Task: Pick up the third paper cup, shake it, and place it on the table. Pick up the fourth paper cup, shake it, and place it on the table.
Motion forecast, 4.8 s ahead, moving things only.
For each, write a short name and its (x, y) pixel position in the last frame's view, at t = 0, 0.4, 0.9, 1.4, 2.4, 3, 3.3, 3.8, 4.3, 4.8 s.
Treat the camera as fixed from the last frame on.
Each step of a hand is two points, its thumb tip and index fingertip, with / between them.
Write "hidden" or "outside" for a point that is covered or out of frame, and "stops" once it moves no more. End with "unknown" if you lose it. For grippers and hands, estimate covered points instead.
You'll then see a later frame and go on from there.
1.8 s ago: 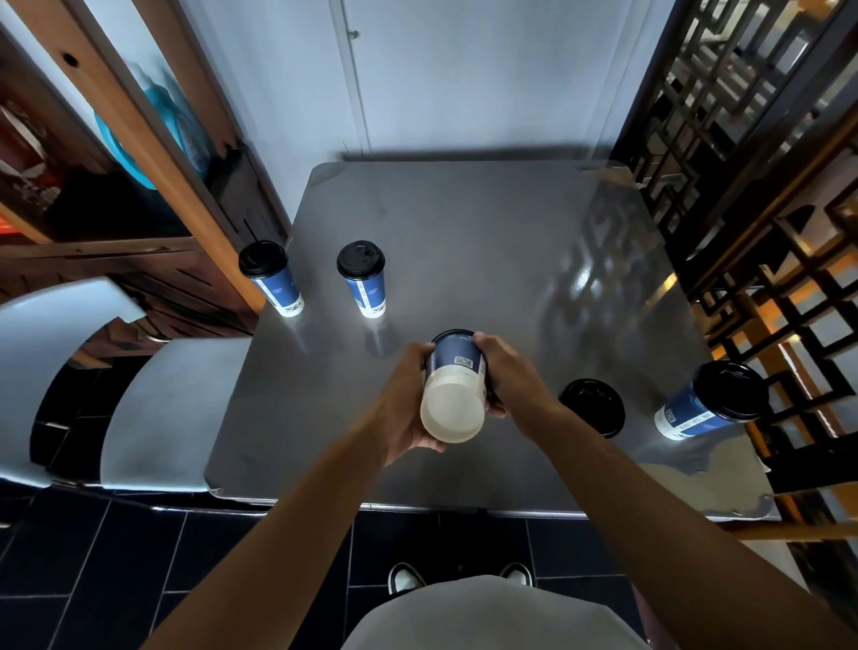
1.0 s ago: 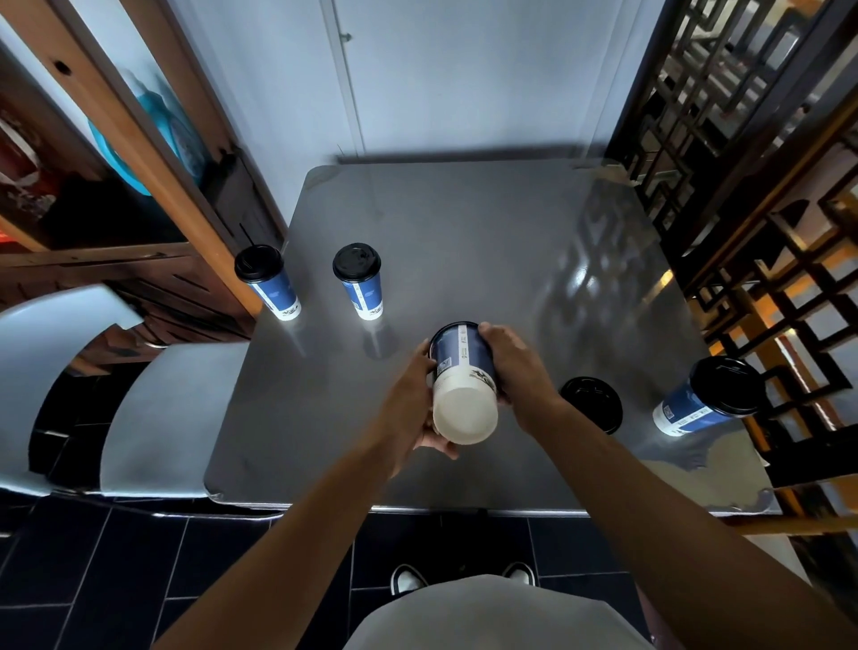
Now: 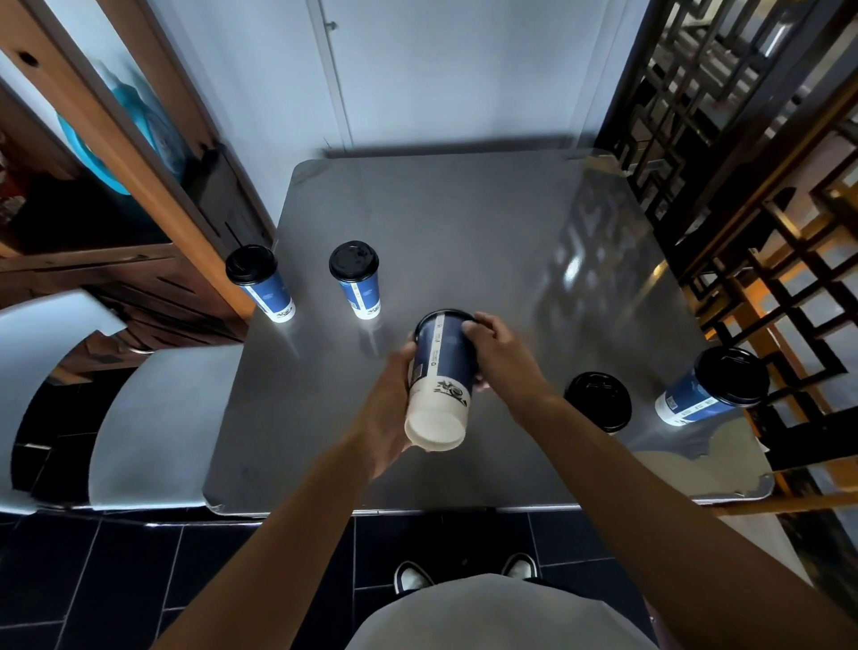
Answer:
blue and white paper cup with black lid: (441, 377) (429, 364) (456, 270) stops
blue and white paper cup with black lid: (597, 402) (597, 402) (597, 402) (597, 402) (597, 402) (597, 406) (618, 421) (605, 419) (624, 439) (629, 435)
left hand: (423, 342)/(455, 348) (430, 389)/(421, 368) (457, 309)/(441, 286) (450, 304)/(449, 294) (506, 414)/(498, 366) (586, 435)/(590, 375) (605, 410)/(595, 364) (598, 378)/(626, 399) (666, 420)/(620, 389) (675, 441)/(614, 411)
right hand: (461, 326)/(465, 320) (434, 412)/(440, 377) (456, 311)/(464, 278) (460, 303)/(470, 277) (609, 334)/(596, 330) (625, 443)/(608, 392) (641, 408)/(633, 371) (647, 366)/(632, 363) (651, 355)/(657, 377) (648, 373)/(610, 374)

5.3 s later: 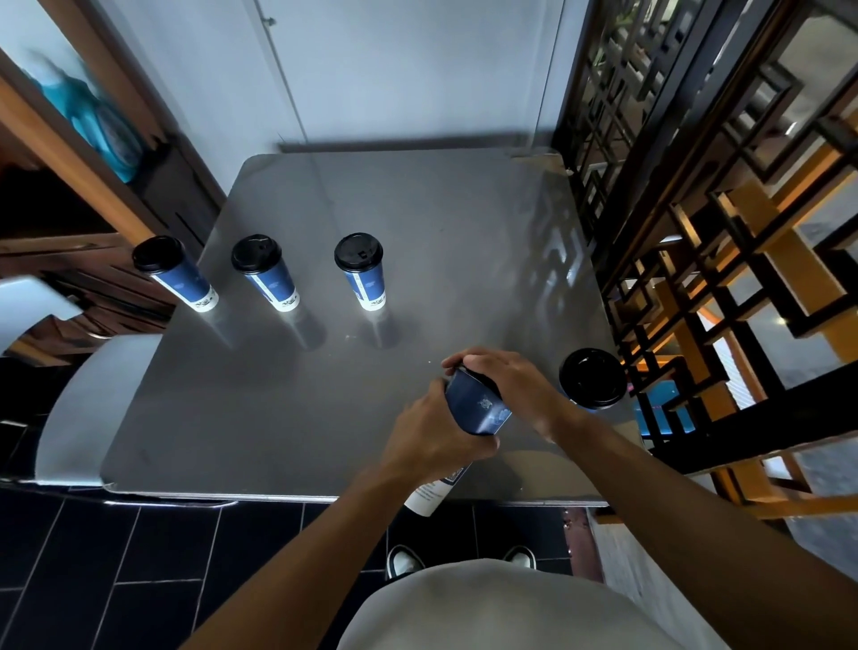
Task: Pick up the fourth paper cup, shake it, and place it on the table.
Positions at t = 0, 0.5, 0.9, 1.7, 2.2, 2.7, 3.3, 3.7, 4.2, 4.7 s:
blue and white paper cup with black lid: (459, 432) (455, 407) (447, 379) (455, 386) (451, 379) (445, 371) (459, 379) (453, 366) (459, 370) (448, 353)
left hand: (494, 443)/(462, 394) (492, 392)/(462, 374) (430, 323)/(465, 344) (448, 336)/(444, 354) (430, 348)/(442, 361) (434, 335)/(446, 351) (449, 336)/(451, 357) (431, 337)/(452, 365) (450, 325)/(448, 347) (427, 326)/(451, 348)
right hand: (467, 361)/(446, 369) (499, 314)/(467, 321) (459, 332)/(456, 320) (464, 336)/(449, 349) (463, 334)/(448, 351) (474, 338)/(451, 355) (473, 329)/(454, 350) (478, 335)/(455, 349) (472, 323)/(457, 338) (468, 321)/(457, 336)

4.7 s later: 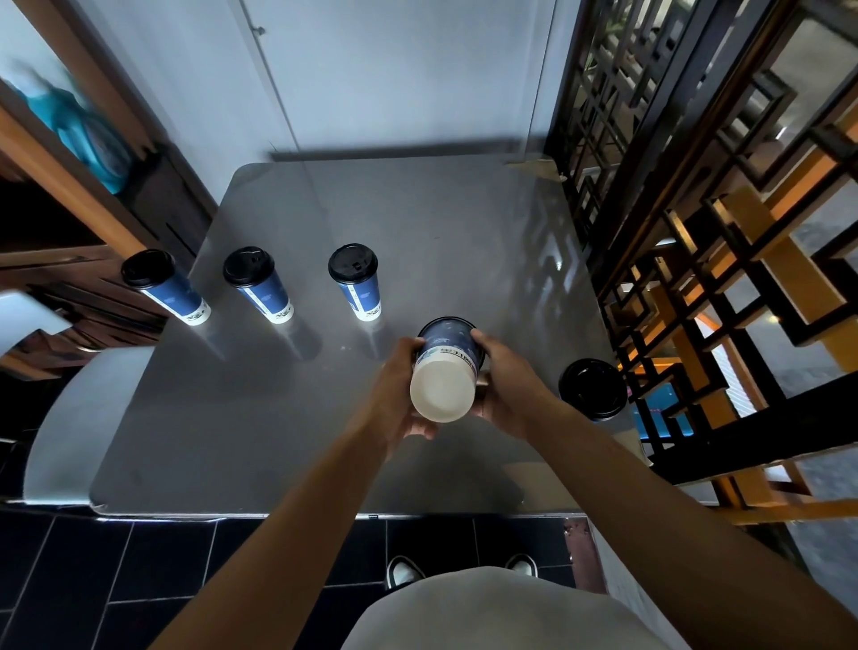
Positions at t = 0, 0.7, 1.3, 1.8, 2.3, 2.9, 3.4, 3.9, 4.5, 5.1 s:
blue and white paper cup with black lid: (446, 367) (444, 370) (443, 375) (442, 370) (447, 362) (436, 377) (443, 360) (444, 359) (427, 366) (444, 301)
left hand: (424, 342)/(449, 364) (421, 345)/(438, 358) (430, 341)/(433, 353) (416, 345)/(432, 358) (424, 337)/(435, 351) (418, 347)/(439, 362) (406, 344)/(431, 356) (411, 348)/(419, 355) (405, 374)/(414, 353) (432, 326)/(430, 290)
right hand: (466, 335)/(455, 350) (459, 342)/(448, 354) (464, 336)/(460, 333) (461, 339)/(451, 344) (475, 330)/(456, 342) (463, 336)/(450, 336) (474, 328)/(463, 339) (463, 333)/(454, 341) (437, 382)/(440, 368) (442, 320)/(463, 294)

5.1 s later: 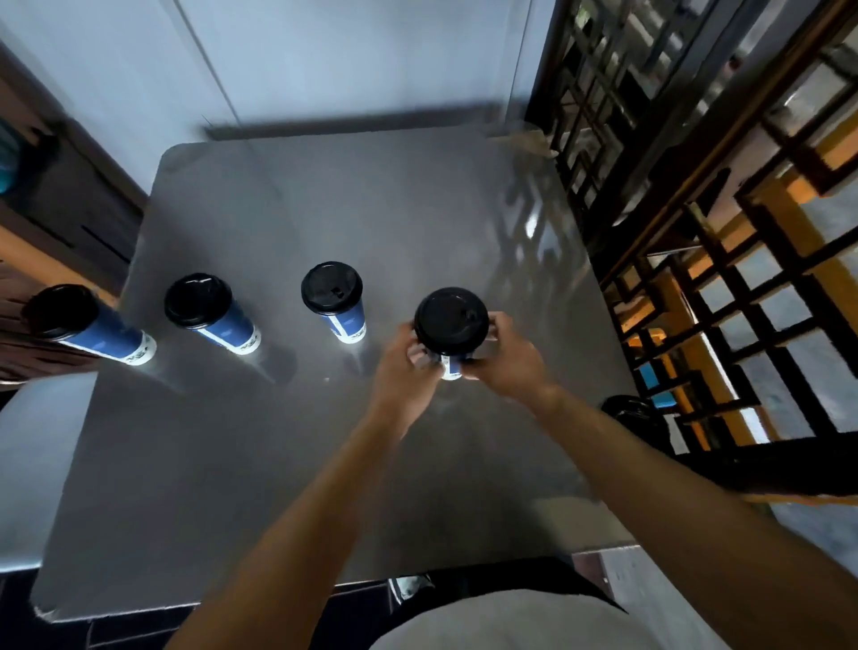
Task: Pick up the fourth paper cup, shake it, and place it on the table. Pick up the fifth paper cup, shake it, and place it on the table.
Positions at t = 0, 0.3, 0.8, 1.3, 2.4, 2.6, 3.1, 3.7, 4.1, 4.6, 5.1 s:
blue and white paper cup with black lid: (450, 334) (456, 280) (452, 278) (448, 288) stops
blue and white paper cup with black lid: (634, 421) (634, 421) (634, 421) (634, 421) (628, 444) (627, 485) (616, 558) (609, 540) (615, 535) (604, 521) (602, 489)
left hand: (440, 366)/(434, 322) (443, 308)/(436, 281) (444, 308)/(433, 279) (445, 361)/(427, 343) (613, 477)/(613, 413) (621, 475)/(609, 427) (672, 583)/(636, 471) (654, 585)/(610, 524) (654, 572)/(610, 514) (662, 516)/(601, 472) (623, 457)/(630, 457)
right hand: (453, 362)/(472, 323) (454, 301)/(461, 275) (455, 304)/(455, 277) (518, 306)/(535, 276) (659, 484)/(652, 433) (662, 486)/(649, 437) (662, 469)/(632, 497) (620, 470)/(596, 489) (630, 467)/(602, 476) (652, 430)/(610, 428) (631, 434)/(603, 427)

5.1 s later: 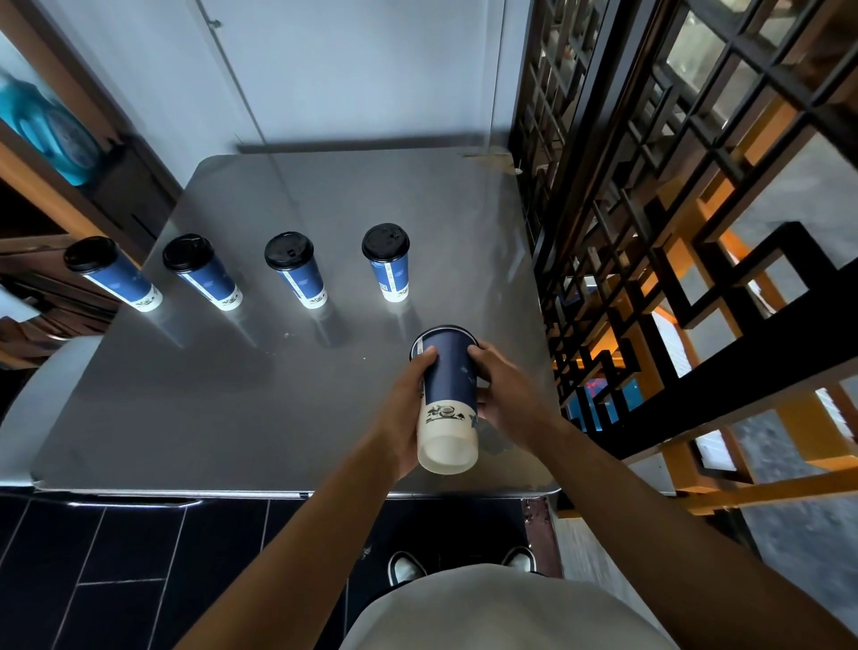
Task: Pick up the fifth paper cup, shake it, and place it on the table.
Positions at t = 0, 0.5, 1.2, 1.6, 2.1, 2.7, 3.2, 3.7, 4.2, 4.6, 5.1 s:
blue and white paper cup with black lid: (448, 397) (449, 395) (456, 388) (456, 390) (462, 380) (468, 383) (463, 365) (451, 351) (450, 366) (449, 359) (446, 351)
left hand: (443, 353)/(465, 366) (446, 348)/(469, 366) (441, 352)/(459, 359) (437, 349)/(452, 360) (450, 342)/(448, 363) (461, 345)/(461, 373) (440, 340)/(455, 370) (427, 326)/(462, 359) (430, 326)/(451, 353) (423, 332)/(453, 365) (420, 325)/(455, 358)
right hand: (469, 350)/(454, 347) (461, 346)/(458, 331) (467, 342)/(461, 336) (461, 347)/(453, 348) (476, 345)/(455, 363) (476, 330)/(457, 351) (475, 316)/(457, 332) (474, 316)/(458, 326) (465, 309)/(452, 312) (475, 314)/(454, 321) (474, 312)/(455, 323)

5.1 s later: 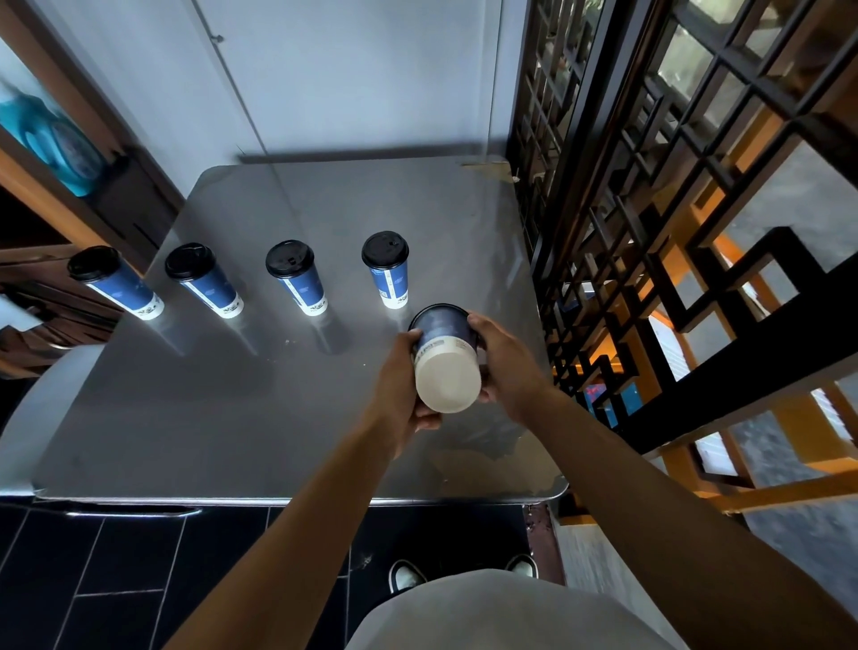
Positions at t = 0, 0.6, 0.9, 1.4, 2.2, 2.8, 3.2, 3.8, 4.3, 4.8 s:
blue and white paper cup with black lid: (445, 357) (456, 369) (448, 359) (456, 359) (448, 365) (452, 368) (450, 366) (446, 360) (443, 332) (467, 274)
left hand: (419, 331)/(454, 363) (422, 347)/(439, 380) (425, 332)/(449, 362) (432, 336)/(451, 371) (429, 343)/(459, 376) (431, 338)/(458, 368) (428, 339)/(458, 364) (424, 371)/(421, 333) (427, 370)/(421, 330) (463, 299)/(444, 273)
right hand: (472, 318)/(454, 329) (472, 320)/(457, 325) (477, 315)/(465, 318) (475, 317)/(461, 331) (475, 323)/(458, 339) (475, 321)/(463, 329) (476, 321)/(465, 334) (444, 384)/(453, 357) (439, 373)/(453, 340) (469, 301)/(474, 279)

